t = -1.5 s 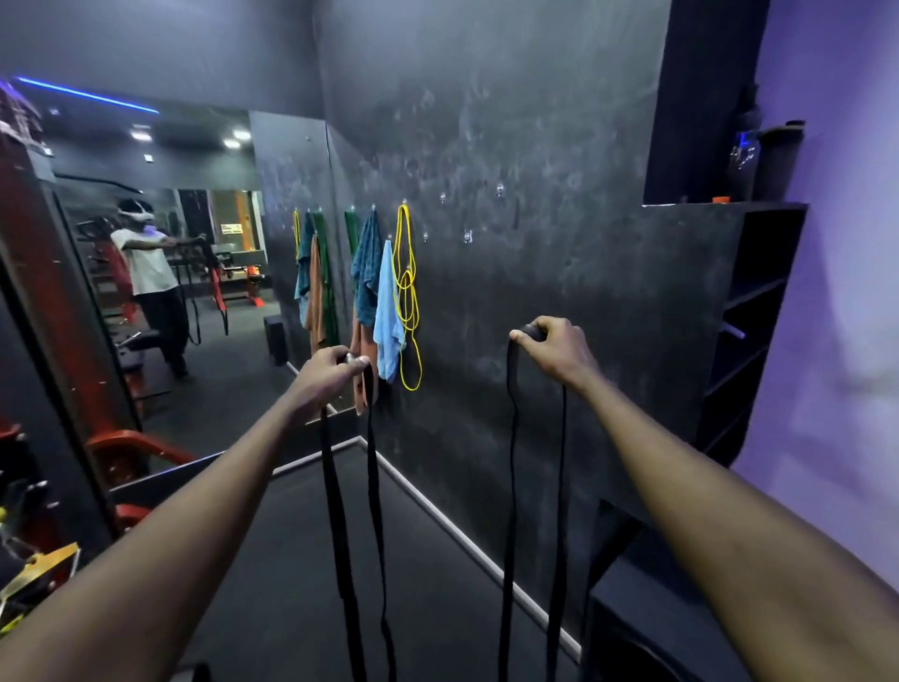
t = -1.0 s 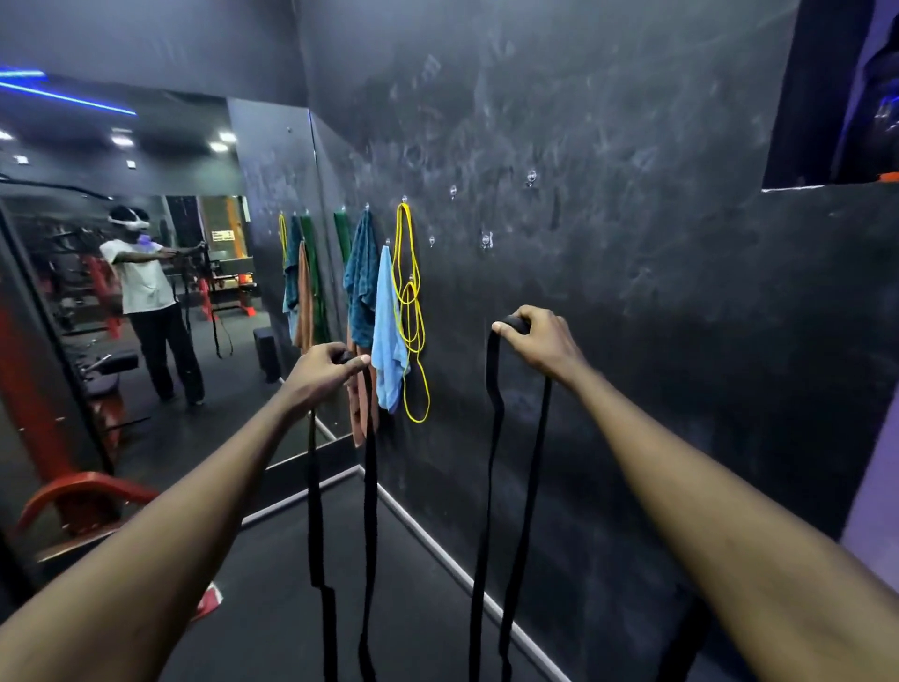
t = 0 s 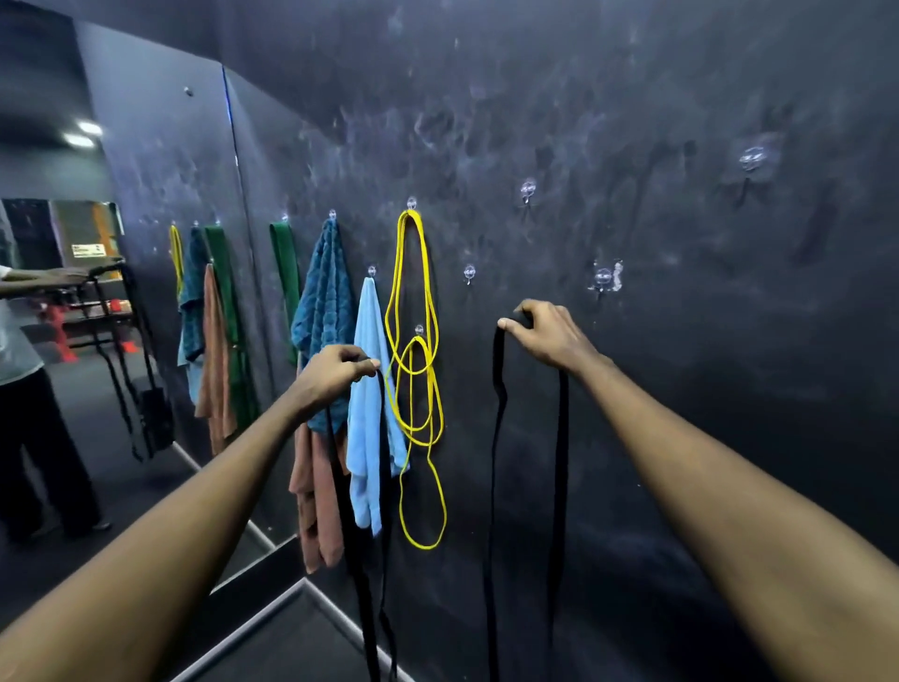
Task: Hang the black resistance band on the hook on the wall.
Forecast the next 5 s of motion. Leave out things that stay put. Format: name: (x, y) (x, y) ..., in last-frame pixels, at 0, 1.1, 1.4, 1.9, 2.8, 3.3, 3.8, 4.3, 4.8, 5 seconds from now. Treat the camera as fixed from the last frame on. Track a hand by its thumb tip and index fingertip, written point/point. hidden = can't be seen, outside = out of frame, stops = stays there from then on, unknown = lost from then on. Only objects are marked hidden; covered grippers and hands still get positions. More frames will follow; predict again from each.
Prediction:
black resistance band: (528, 492) (440, 401) (449, 401) (450, 401) (423, 388) stops
black resistance band: (361, 534) (374, 399) (379, 397) (409, 395) (378, 378) (448, 350) (495, 340) (473, 350) (456, 365) (456, 365)
left hand: (379, 363)/(372, 377) (418, 293)/(415, 312) (429, 286)/(428, 292) (454, 284)/(457, 280) (457, 242)/(443, 257) (494, 210)/(490, 209) (521, 192)/(523, 183) (513, 214)/(515, 198) (496, 253)/(495, 235) (488, 303)/(499, 296)
right hand: (499, 319)/(512, 325) (452, 270)/(460, 271) (457, 279)/(466, 276) (468, 289)/(472, 284) (442, 281)/(437, 291) (504, 219)/(511, 219) (543, 193)/(548, 196) (532, 219)/(541, 218) (529, 274)/(544, 253) (552, 334)/(565, 326)

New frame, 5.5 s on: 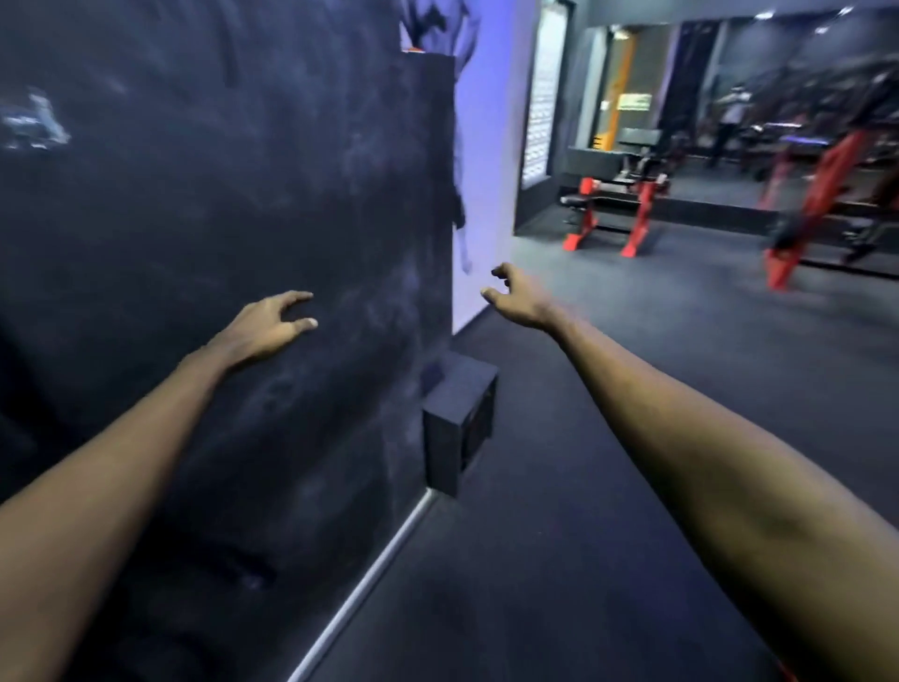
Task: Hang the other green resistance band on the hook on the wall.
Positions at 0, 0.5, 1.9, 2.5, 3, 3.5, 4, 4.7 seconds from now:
left hand: (313, 322)/(310, 295) (530, 298)/(529, 278) (884, 280)/(897, 272) outside outside outside outside outside
right hand: (484, 293)/(497, 275) (697, 320)/(717, 307) outside outside outside outside outside outside

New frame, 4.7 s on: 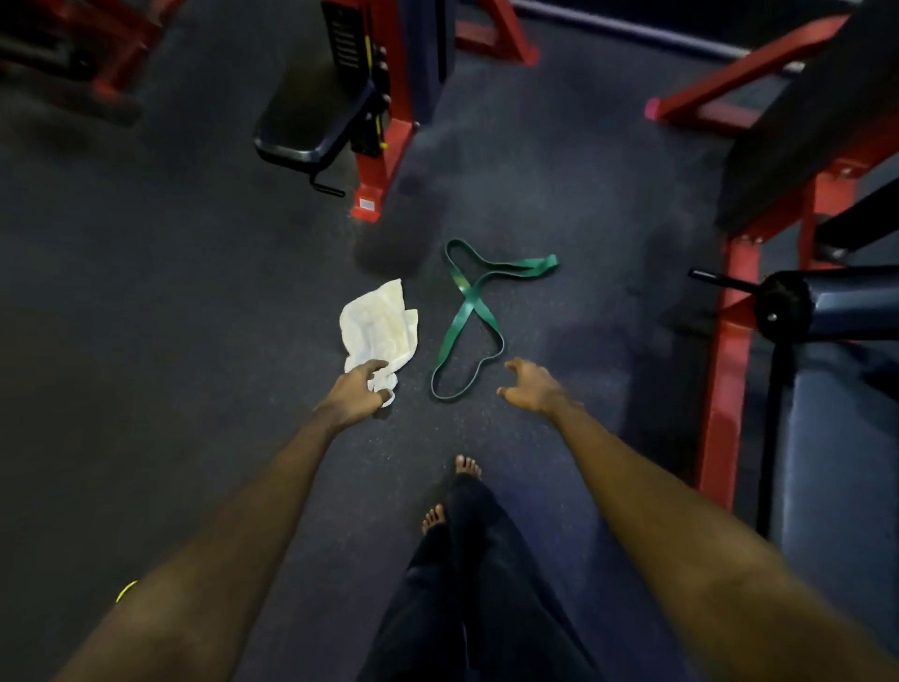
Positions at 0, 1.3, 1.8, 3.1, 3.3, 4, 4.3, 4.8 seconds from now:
green resistance band: (473, 300) (473, 297) (468, 271) (743, 388) (879, 477) outside outside outside
left hand: (389, 391)/(386, 364) (400, 371)/(402, 359) (420, 276)/(424, 230) outside outside unknown
right hand: (498, 391)/(508, 365) (449, 373)/(456, 368) (455, 253)/(464, 241) outside unknown

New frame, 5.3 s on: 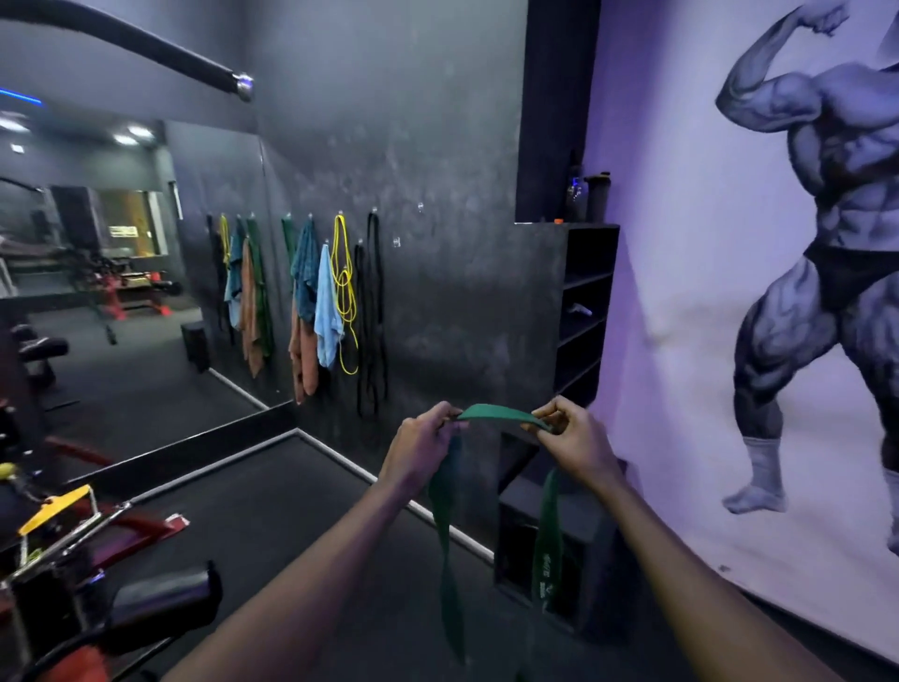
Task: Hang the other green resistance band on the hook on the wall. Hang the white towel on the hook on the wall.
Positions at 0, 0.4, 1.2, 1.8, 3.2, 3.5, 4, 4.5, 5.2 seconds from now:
green resistance band: (494, 527) (465, 444) (400, 349) (393, 321) (405, 314) (402, 322) (402, 322) hidden hidden
left hand: (463, 426)/(462, 421) (427, 360)/(428, 352) (385, 284)/(385, 280) (373, 265)/(375, 260) (388, 258)/(390, 252) (386, 260)/(389, 254) (400, 279)/(407, 278) (466, 314)/(477, 307) (575, 398)/(598, 401)
right hand: (525, 433)/(537, 427) (471, 351)/(478, 346) (413, 286)/(416, 285) (397, 262)/(397, 257) (400, 260)/(404, 256) (392, 262)/(402, 258) (434, 284)/(435, 285) (493, 336)/(514, 336) (534, 463)/(549, 485)

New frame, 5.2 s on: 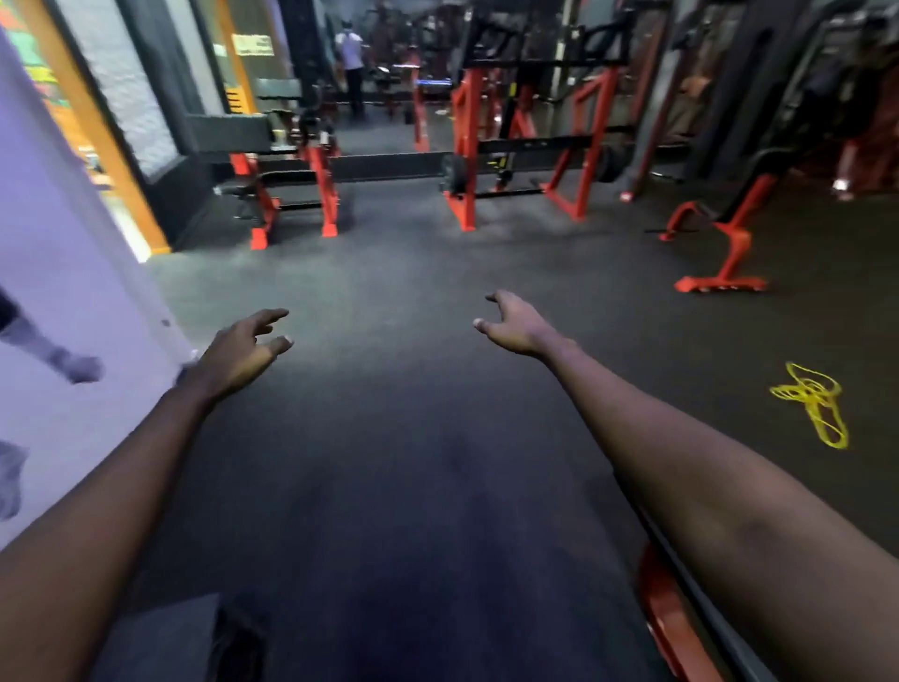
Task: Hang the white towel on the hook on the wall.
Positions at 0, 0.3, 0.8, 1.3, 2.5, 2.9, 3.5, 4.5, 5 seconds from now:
left hand: (292, 341)/(289, 315) (439, 290)/(439, 274) (565, 237)/(570, 227) (692, 234)/(704, 228) outside outside outside outside outside
right hand: (476, 324)/(491, 302) (571, 299)/(586, 287) (685, 274)/(702, 268) (792, 288)/(814, 291) outside outside outside outside outside

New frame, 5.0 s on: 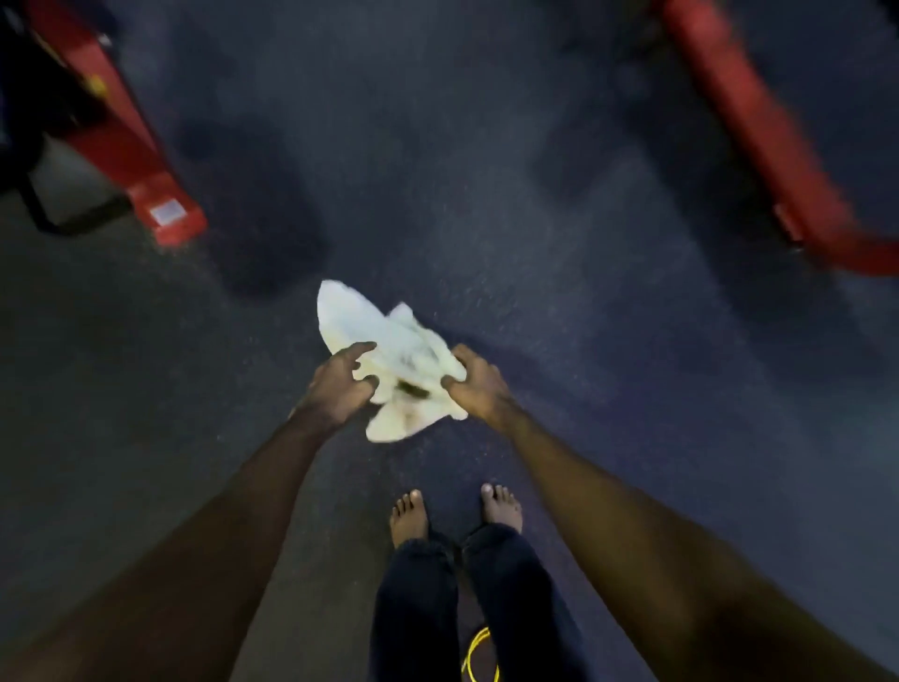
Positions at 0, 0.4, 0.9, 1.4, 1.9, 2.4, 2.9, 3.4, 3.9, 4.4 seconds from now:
white towel: (393, 363) (719, 395) hidden hidden hidden hidden hidden hidden hidden hidden
left hand: (374, 381)/(377, 344) (840, 212)/(898, 109) unknown
right hand: (447, 382)/(447, 368) outside/(893, 235) unknown

